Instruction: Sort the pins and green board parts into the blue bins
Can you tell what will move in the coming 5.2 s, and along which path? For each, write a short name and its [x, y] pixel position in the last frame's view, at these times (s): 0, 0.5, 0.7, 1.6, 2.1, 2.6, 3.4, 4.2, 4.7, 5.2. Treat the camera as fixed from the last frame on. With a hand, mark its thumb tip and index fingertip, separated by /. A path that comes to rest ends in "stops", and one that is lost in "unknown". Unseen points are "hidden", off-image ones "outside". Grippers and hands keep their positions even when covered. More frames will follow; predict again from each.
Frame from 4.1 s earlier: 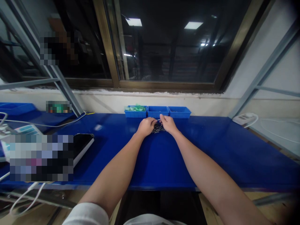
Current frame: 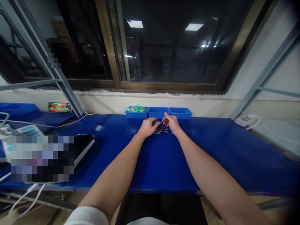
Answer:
metal pin: hidden hidden hidden [158, 121] [157, 121] [168, 128] hidden hidden hidden hidden
metal pin: hidden hidden hidden hidden hidden hidden hidden [158, 122] [160, 122] [167, 124]
left hand: [159, 122]/[158, 121] [147, 124]/[150, 118] [148, 125]/[153, 119] [157, 123]/[158, 123] [158, 123]/[158, 127] [145, 124]/[148, 116] [147, 126]/[151, 121] [157, 123]/[158, 124] [156, 122]/[157, 122] [146, 124]/[148, 119]
right hand: [166, 113]/[162, 121] [164, 115]/[162, 115] [160, 125]/[162, 124] [158, 119]/[161, 125] [158, 120]/[160, 121] [166, 109]/[162, 113] [163, 126]/[162, 127] [159, 121]/[159, 123] [163, 116]/[163, 121] [171, 111]/[168, 120]

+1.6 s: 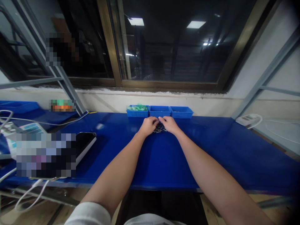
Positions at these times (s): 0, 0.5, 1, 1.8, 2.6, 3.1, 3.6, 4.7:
metal pin: [158, 120] [158, 120] [169, 127] hidden hidden hidden hidden hidden
metal pin: hidden hidden hidden hidden [159, 120] [161, 121] [167, 122] hidden
left hand: [158, 122]/[159, 121] [159, 122]/[159, 126] [146, 123]/[149, 115] [148, 125]/[152, 120] [158, 122]/[159, 122] [157, 121]/[158, 121] [147, 123]/[148, 117] [163, 133]/[159, 122]
right hand: [159, 117]/[162, 124] [159, 118]/[161, 120] [167, 108]/[162, 112] [163, 125]/[162, 126] [160, 120]/[160, 121] [163, 115]/[164, 120] [172, 109]/[169, 118] [160, 125]/[161, 127]

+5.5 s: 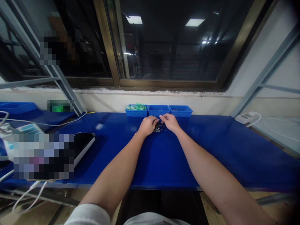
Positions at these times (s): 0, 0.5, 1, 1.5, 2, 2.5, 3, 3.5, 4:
metal pin: [159, 119] [159, 120] [166, 115] hidden hidden hidden hidden hidden hidden
metal pin: hidden hidden [167, 125] [167, 125] [162, 125] [161, 121] [160, 120] [161, 120] hidden
left hand: [158, 120]/[158, 122] [157, 119]/[155, 124] [153, 116]/[152, 120] [161, 127]/[156, 119] [162, 129]/[157, 121] [159, 122]/[158, 123] [156, 120]/[156, 125] [157, 120]/[158, 122] [157, 121]/[156, 118]
right hand: [160, 116]/[162, 120] [161, 115]/[161, 119] [176, 108]/[170, 114] [166, 122]/[166, 119] [165, 125]/[165, 125] [161, 117]/[163, 125] [162, 117]/[164, 124] [164, 117]/[164, 119] [172, 114]/[173, 110]

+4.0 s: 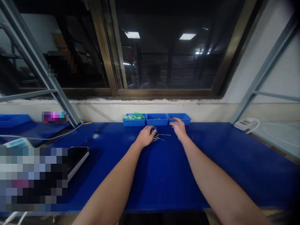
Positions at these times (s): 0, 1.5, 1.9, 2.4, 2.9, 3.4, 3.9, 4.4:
left hand: [156, 130]/[155, 127] [156, 130]/[158, 130] [155, 129]/[157, 130] [152, 128]/[153, 125] [162, 141]/[155, 129] [158, 132]/[157, 129] [158, 131]/[158, 133] [152, 129]/[152, 128]
right hand: [170, 123]/[172, 118] [160, 126]/[161, 133] [160, 128]/[159, 130] [162, 122]/[161, 117] unknown

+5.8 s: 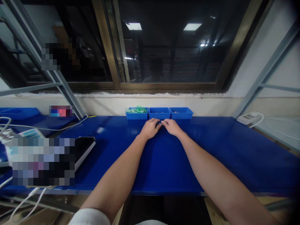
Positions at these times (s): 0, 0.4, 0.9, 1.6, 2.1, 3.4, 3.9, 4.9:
metal pin: hidden hidden hidden hidden hidden [160, 122] [167, 122] hidden
left hand: [161, 125]/[161, 122] [159, 122]/[158, 126] [157, 120]/[157, 122] [161, 129]/[155, 122] [164, 129]/[160, 124] [159, 123]/[159, 124] [148, 119]/[149, 120] [163, 131]/[160, 123]
right hand: [162, 122]/[163, 127] [162, 120]/[162, 124] [167, 115]/[168, 123] [162, 123]/[162, 119] [162, 127]/[161, 127] [161, 119]/[161, 123] [167, 111]/[162, 111] [160, 124]/[159, 125]

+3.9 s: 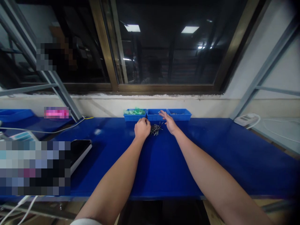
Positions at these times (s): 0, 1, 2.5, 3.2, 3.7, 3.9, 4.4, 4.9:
left hand: [147, 121]/[148, 121] [162, 133]/[159, 125] [155, 121]/[154, 126] [150, 122]/[149, 120] [160, 129]/[154, 125] [159, 129]/[156, 125] [158, 127]/[157, 125] [157, 124]/[156, 126]
right hand: [166, 113]/[161, 112] [159, 126]/[158, 127] [161, 120]/[161, 124] [180, 112]/[175, 111] [159, 127]/[157, 126] [159, 127]/[158, 127] [161, 126]/[160, 127] [162, 120]/[162, 125]

